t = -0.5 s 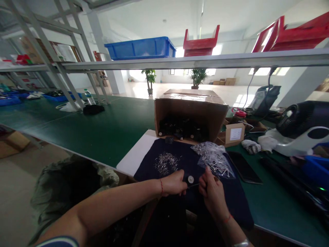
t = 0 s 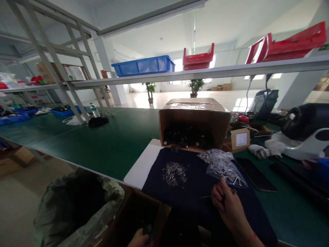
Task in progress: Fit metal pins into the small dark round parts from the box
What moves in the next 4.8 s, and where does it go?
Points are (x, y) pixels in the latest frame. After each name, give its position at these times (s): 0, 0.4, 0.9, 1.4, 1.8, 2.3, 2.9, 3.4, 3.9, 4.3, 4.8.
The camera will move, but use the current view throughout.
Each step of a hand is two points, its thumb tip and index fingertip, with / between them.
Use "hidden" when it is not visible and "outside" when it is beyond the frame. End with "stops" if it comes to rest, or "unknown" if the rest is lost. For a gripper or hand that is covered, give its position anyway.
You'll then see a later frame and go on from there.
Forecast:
dark round part with metal wheel: (175, 150) (175, 150) (177, 173) (180, 212) (175, 223) (167, 208) (171, 205) (176, 208) (176, 211) (178, 206) (190, 207)
thin metal hand tool: (210, 196) (209, 196) (211, 198) (194, 200) hidden hidden hidden (190, 191) (189, 194) (193, 198) (215, 202)
left hand: (164, 235)/(155, 235) (118, 194)/(119, 191) (182, 148)/(180, 145) (188, 213)/(191, 215) (172, 235)/(185, 217) (161, 214)/(167, 197) (165, 212)/(172, 196) (173, 218)/(179, 197) (180, 231)/(181, 197) (180, 225)/(178, 193) (201, 219)/(198, 211)
right hand: (220, 177)/(220, 194) (218, 178)/(220, 196) (219, 179)/(220, 199) (188, 219)/(180, 212) (182, 229)/(179, 223) (187, 185)/(185, 187) (184, 189)/(183, 192) (184, 210)/(183, 220) (187, 216)/(184, 227) (186, 222)/(181, 220) (216, 227)/(200, 214)

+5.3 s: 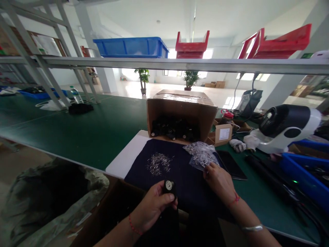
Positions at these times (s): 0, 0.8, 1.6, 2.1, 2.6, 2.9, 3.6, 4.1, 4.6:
dark round part with metal wheel: (169, 187) (166, 184) (175, 176) (177, 177) (142, 212) hidden hidden hidden hidden
dark round part with metal wheel: hidden hidden hidden hidden hidden hidden hidden (172, 181) (154, 209)
thin metal hand tool: (219, 159) (191, 195) (185, 179) (196, 170) (189, 182) (187, 182) (189, 184) (179, 187) (167, 190)
left hand: (178, 197)/(173, 193) (170, 192)/(171, 185) (177, 187)/(178, 180) (177, 188)/(180, 184) (147, 218)/(146, 213) (124, 208)/(116, 214) (173, 132)/(172, 133) (173, 175)/(169, 173) (146, 211)/(156, 197)
right hand: (206, 171)/(206, 175) (181, 189)/(179, 194) (188, 157)/(193, 175) (185, 161)/(192, 177) (200, 165)/(201, 180) (197, 166)/(199, 183) (197, 168)/(198, 184) (170, 192)/(170, 176) (159, 220)/(155, 201)

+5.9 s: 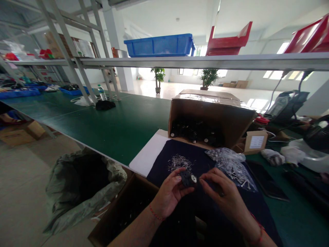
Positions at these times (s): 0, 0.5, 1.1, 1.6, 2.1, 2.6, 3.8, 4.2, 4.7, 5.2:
dark round part with metal wheel: (188, 179) (198, 196) (198, 195) (210, 200) (204, 198) (201, 194) (198, 187) (197, 187) (197, 186) (196, 180)
thin metal hand tool: (216, 188) (210, 177) (215, 190) (234, 208) (252, 169) (253, 171) hidden hidden hidden (213, 205)
left hand: (181, 177)/(185, 170) (197, 194)/(201, 186) (196, 201)/(194, 184) (218, 214)/(214, 204) (217, 212)/(208, 201) (213, 206)/(204, 196) (205, 194)/(203, 185) (204, 193)/(203, 182) (203, 192)/(203, 181) (204, 191)/(202, 187)
right hand: (200, 180)/(197, 181) (206, 199)/(206, 209) (204, 207)/(201, 206) (233, 235)/(212, 217) (238, 179)/(232, 179) (232, 178)/(228, 181) (213, 186)/(208, 187) (213, 192)/(208, 188) (215, 189)/(209, 187) (204, 192)/(201, 196)

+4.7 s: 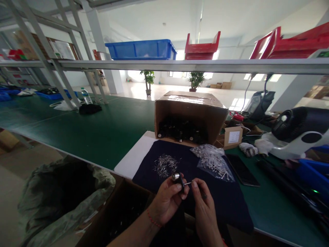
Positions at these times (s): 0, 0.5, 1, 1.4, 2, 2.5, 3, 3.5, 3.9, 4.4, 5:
dark round part with metal wheel: (178, 181) (178, 176) (184, 178) (185, 179) (186, 180) (187, 180) (186, 180) (188, 180) (188, 181) stops
thin metal hand tool: hidden (195, 198) (199, 185) (195, 183) (196, 183) (195, 185) (195, 185) (196, 186) (196, 187) stops
left hand: (183, 187)/(184, 176) (185, 185)/(184, 182) (188, 191)/(188, 187) (186, 191)/(188, 187) (187, 192)/(189, 189) (188, 193)/(191, 190) (188, 193)/(193, 190) (189, 193)/(195, 190) (188, 193)/(194, 191) (188, 194)/(195, 192) (189, 195)/(191, 189)
right hand: (194, 182)/(192, 182) (188, 187)/(185, 191) (207, 166)/(209, 186) (198, 163)/(204, 181) (198, 163)/(200, 179) (200, 165)/(198, 179) (199, 163)/(198, 179) (202, 164)/(200, 180) (201, 164)/(200, 180) (201, 165)/(200, 180) (201, 170)/(199, 186)

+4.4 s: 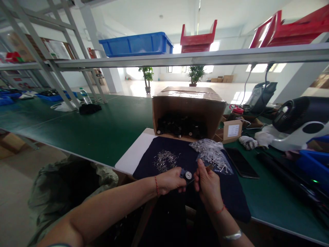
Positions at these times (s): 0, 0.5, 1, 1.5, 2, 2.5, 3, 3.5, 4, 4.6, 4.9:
dark round part with metal wheel: (186, 176) (187, 177) (129, 203) hidden hidden hidden hidden hidden hidden hidden hidden
dark round part with metal wheel: (159, 130) (159, 130) (159, 130) (159, 130) (159, 130) (164, 138) (162, 212) (154, 204) (154, 202) (159, 192) (163, 195)
thin metal hand tool: (193, 180) (192, 181) (194, 183) (192, 182) (193, 183) (192, 183) hidden hidden hidden (172, 169) (173, 179)
left hand: (186, 187)/(193, 185) (187, 188)/(189, 183) (137, 206)/(134, 206) (125, 203)/(125, 205) (158, 142)/(159, 136) (166, 143)/(167, 138) (153, 215)/(161, 206) (145, 208)/(156, 192) (145, 207)/(155, 193) (151, 192)/(160, 186) (157, 194)/(166, 188)
right hand: (198, 159)/(197, 174) (198, 163)/(197, 179) (206, 165)/(205, 179) (202, 165)/(203, 179) (203, 167)/(202, 181) (198, 168)/(194, 173) (166, 208)/(170, 221) (172, 171)/(169, 175) (168, 169)/(170, 176) (164, 183)/(163, 189) (163, 199)/(166, 209)

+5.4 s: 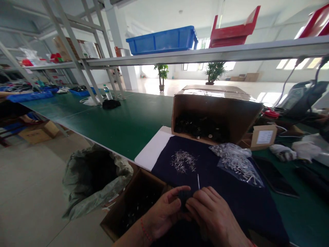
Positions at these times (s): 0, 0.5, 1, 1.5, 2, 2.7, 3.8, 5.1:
dark round part with metal wheel: (185, 198) (186, 201) (185, 201) (196, 201) (200, 199) (204, 199) (206, 182) (212, 181)
thin metal hand tool: (198, 183) (200, 187) (197, 190) (212, 204) hidden hidden (238, 208) (227, 190)
left hand: (182, 203)/(188, 190) (184, 212)/(189, 188) (185, 218)/(189, 189) (195, 214)/(195, 188) (211, 214)/(205, 206) (214, 213)/(208, 205) (212, 190)/(209, 183) (213, 195)/(214, 187)
right hand: (189, 204)/(190, 214) (191, 207)/(190, 217) (188, 212)/(186, 219) (208, 225)/(192, 215) (235, 199)/(227, 192) (241, 179)/(239, 183) (223, 194)/(219, 195) (239, 167)/(238, 187)

